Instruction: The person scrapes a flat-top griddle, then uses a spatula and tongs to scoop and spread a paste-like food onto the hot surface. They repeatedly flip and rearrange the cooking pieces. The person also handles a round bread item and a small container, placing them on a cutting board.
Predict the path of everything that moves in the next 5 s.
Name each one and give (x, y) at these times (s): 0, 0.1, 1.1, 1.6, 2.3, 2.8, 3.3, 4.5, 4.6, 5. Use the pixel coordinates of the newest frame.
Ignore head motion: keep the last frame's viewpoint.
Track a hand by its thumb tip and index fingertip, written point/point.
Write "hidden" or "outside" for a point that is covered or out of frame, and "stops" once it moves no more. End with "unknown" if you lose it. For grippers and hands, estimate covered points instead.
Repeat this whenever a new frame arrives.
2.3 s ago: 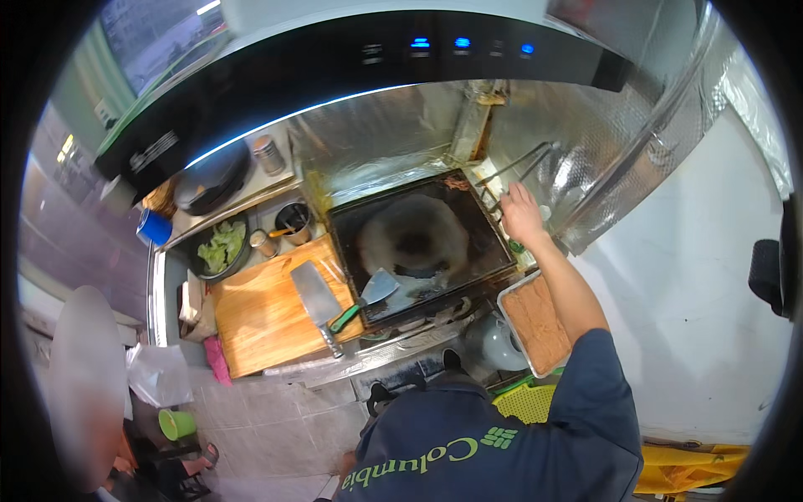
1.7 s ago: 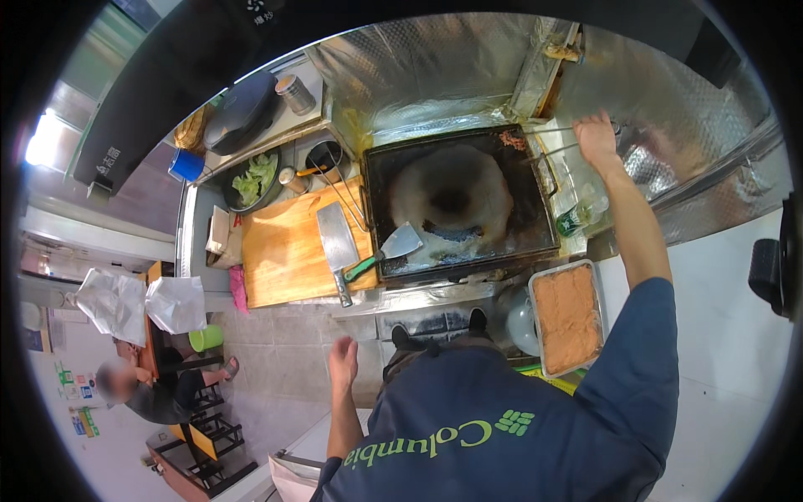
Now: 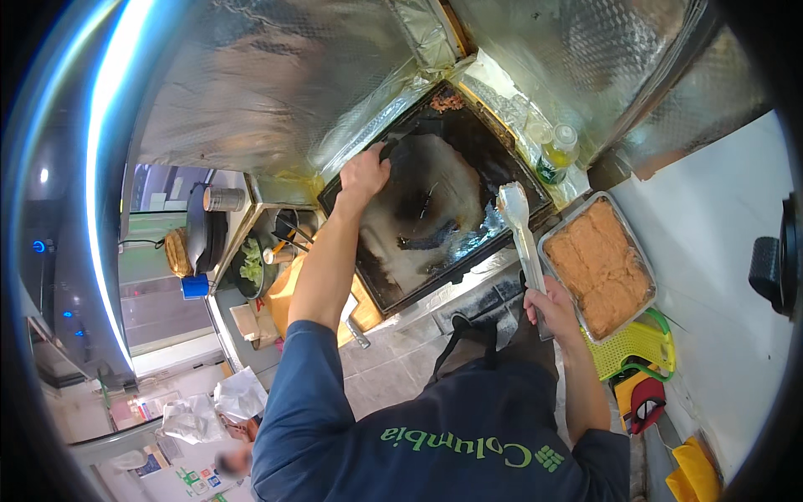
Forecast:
green-handled metal spatula: (404, 137) (407, 139) (389, 158) (381, 190) (407, 137) (370, 165) (374, 162) (369, 296) (377, 304) (391, 294)
metal tongs: (527, 255) (529, 255) (522, 261) (527, 266) (537, 267) (526, 264) (526, 267) (509, 233) (506, 232) (502, 221)
left hand: (383, 173)/(376, 156) (389, 169)/(383, 154) (376, 174)/(380, 156) (365, 205)/(369, 185) (394, 156)/(391, 141) (364, 183)/(357, 172) (367, 181)/(360, 171) (363, 318)/(362, 301) (374, 320)/(372, 303) (386, 309)/(386, 290)
right hand: (529, 291)/(530, 290) (531, 292)/(529, 288) (526, 298)/(527, 297) (528, 299)/(528, 298) (536, 302)/(536, 301) (530, 298)/(529, 296) (528, 304)/(528, 301) (517, 270)/(533, 262) (516, 267)/(533, 254) (507, 257)/(530, 240)

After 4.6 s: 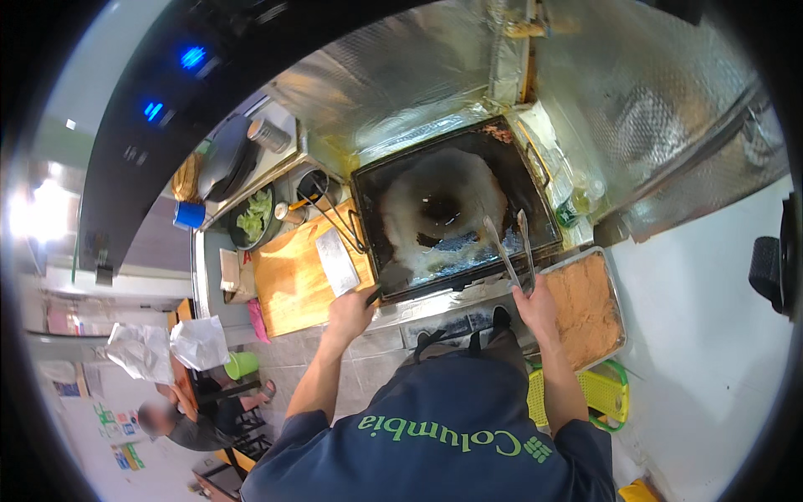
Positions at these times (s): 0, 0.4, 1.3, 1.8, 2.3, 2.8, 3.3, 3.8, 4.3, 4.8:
green-handled metal spatula: (383, 286) (399, 280) (389, 253) (394, 246) (393, 244) (393, 242) (390, 242) (390, 256) (378, 262) (456, 206)
metal tongs: (514, 255) (512, 245) (512, 242) (510, 241) (509, 242) (508, 240) (508, 240) (481, 215) (489, 195) (517, 223)
left hand: (374, 301)/(377, 284) (391, 293)/(396, 276) (385, 253)/(378, 249) (386, 247)/(379, 242) (384, 245)/(379, 238) (383, 244)/(378, 237) (381, 245)/(375, 235) (382, 271)/(376, 260) (371, 288)/(378, 285) (442, 225)/(440, 207)
right hand: (516, 287)/(531, 280) (509, 277)/(531, 268) (505, 274)/(525, 273) (506, 274)/(527, 269) (506, 273)/(526, 270) (506, 273)/(526, 271) (506, 273)/(525, 271) (485, 243)/(506, 238) (492, 221)/(514, 215) (519, 233)/(509, 245)

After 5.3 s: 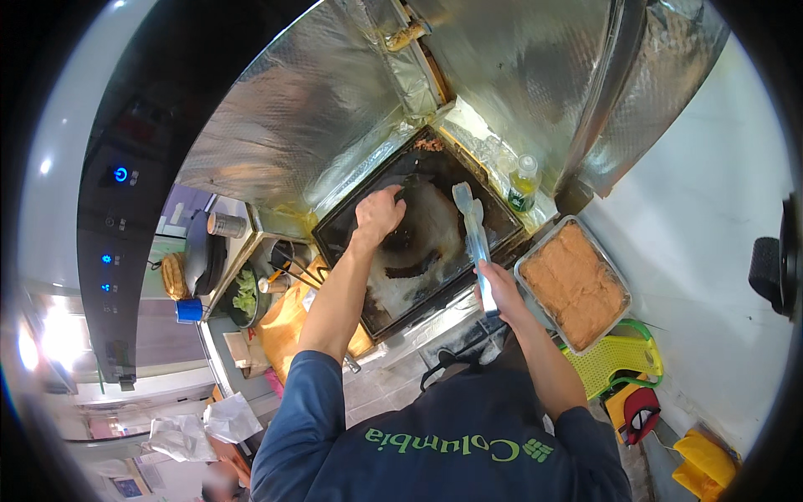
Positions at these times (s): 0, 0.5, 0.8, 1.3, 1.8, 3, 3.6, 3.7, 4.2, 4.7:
green-handled metal spatula: (405, 183) (428, 222) (426, 218) (429, 203) (405, 174) (343, 299) (352, 310) (351, 312) (354, 316) (358, 318)
metal tongs: (477, 245) (447, 243) (444, 239) (449, 233) (486, 253) (479, 267) (495, 278) stops
left hand: (401, 202)/(395, 188) (418, 232)/(413, 219) (423, 224)/(416, 214) (425, 217)/(418, 206) (401, 192)/(395, 180) (336, 321)/(348, 320) (352, 336)/(358, 334) (352, 338)/(358, 336) (356, 341)/(361, 342) (357, 343)/(362, 342)
right hand: (482, 259)/(477, 273) (448, 252)/(447, 270) (448, 247)/(444, 266) (455, 244)/(452, 262) (493, 275)/(487, 287) (492, 282)/(478, 286) (512, 286)/(489, 290) (515, 286)/(486, 292) stops

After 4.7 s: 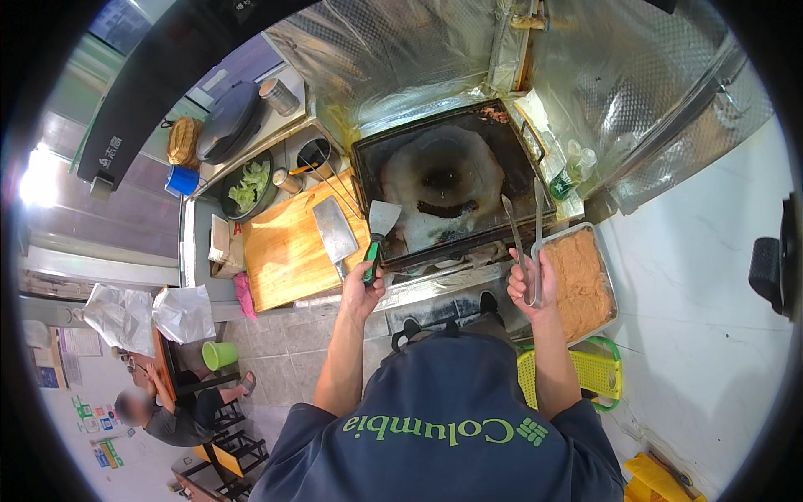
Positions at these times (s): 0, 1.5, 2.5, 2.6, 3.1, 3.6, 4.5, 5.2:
green-handled metal spatula: (379, 236) (377, 236) (391, 221) (390, 220) (397, 213) (408, 217) (408, 209) (416, 191)
metal tongs: (527, 243) (526, 249) (551, 289) (554, 303) (568, 329) (580, 307) (471, 172) (465, 189)
larger marinated meat slice: hidden hidden hidden hidden (580, 291) (577, 262) (436, 186) (442, 181)
left hand: (369, 261)/(373, 263) (364, 259)/(370, 262) (374, 241)/(380, 247) (374, 241)/(380, 246) (380, 231)/(389, 232) (398, 232)/(400, 238) (409, 225)/(411, 223) (412, 208)/(414, 212)
right hand: (542, 251)/(515, 249) (534, 267)/(519, 274) (550, 303)/(553, 310) (552, 308)/(548, 316) (564, 331)/(556, 336) (571, 322)/(569, 329) (479, 195)/(490, 194) (477, 208)/(487, 208)

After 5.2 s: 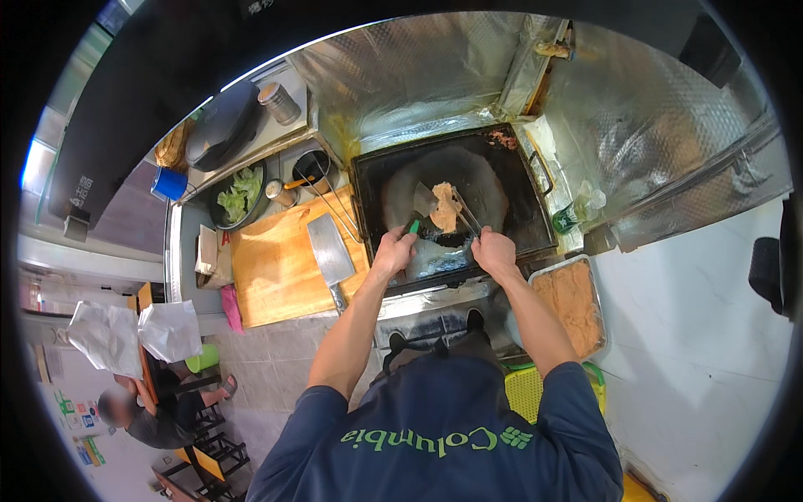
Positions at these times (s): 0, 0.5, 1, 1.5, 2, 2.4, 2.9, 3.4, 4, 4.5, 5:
metal tongs: (468, 216) (474, 215) (476, 197) (457, 223) (462, 227) (458, 229) (477, 235) (490, 244) (493, 253) (483, 235) (470, 241)
right hand: (479, 237)/(489, 237) (485, 239)/(493, 238) (480, 216)/(489, 219) (467, 245)/(475, 246) (472, 250)/(479, 252) (467, 250)/(474, 250) (484, 256)/(491, 257) (490, 257)/(495, 264) (491, 256)/(489, 266) (484, 242)/(483, 252) (480, 260)/(487, 260)

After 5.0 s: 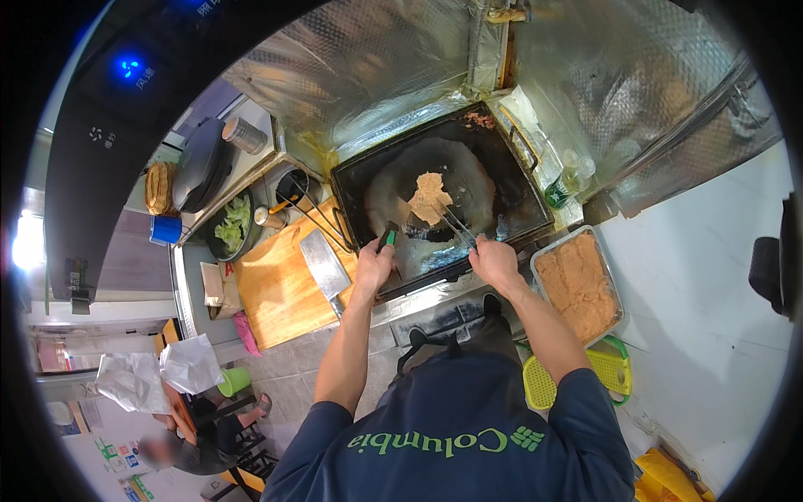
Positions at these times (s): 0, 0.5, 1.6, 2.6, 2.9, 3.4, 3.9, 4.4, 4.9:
green-handled metal spatula: (393, 225) (381, 239) (386, 230) (384, 229) (394, 225) (396, 235) (420, 239) (440, 224) (441, 224)
metal tongs: (462, 231) (502, 256) (569, 341) (587, 367) (581, 300) (505, 197) (480, 256) (502, 246) (504, 257)
smaller marinated meat slice: hidden hidden hidden (601, 325) (565, 246) (471, 176) (454, 205) (457, 202) (461, 202)
left hand: (391, 243)/(392, 244) (370, 257)/(372, 263) (371, 245)/(375, 251) (373, 244)/(377, 248) (388, 241)/(390, 246) (396, 252)/(399, 252) (414, 258)/(418, 260) (436, 241)/(438, 245) (436, 245)/(439, 246)
right hand: (475, 249)/(483, 247) (508, 285)/(517, 289) (558, 360)/(561, 368) (580, 377)/(574, 384) (577, 318)/(573, 326) (519, 223)/(531, 224) (502, 276)/(515, 271) (503, 254)/(502, 265) (504, 265)/(502, 274)

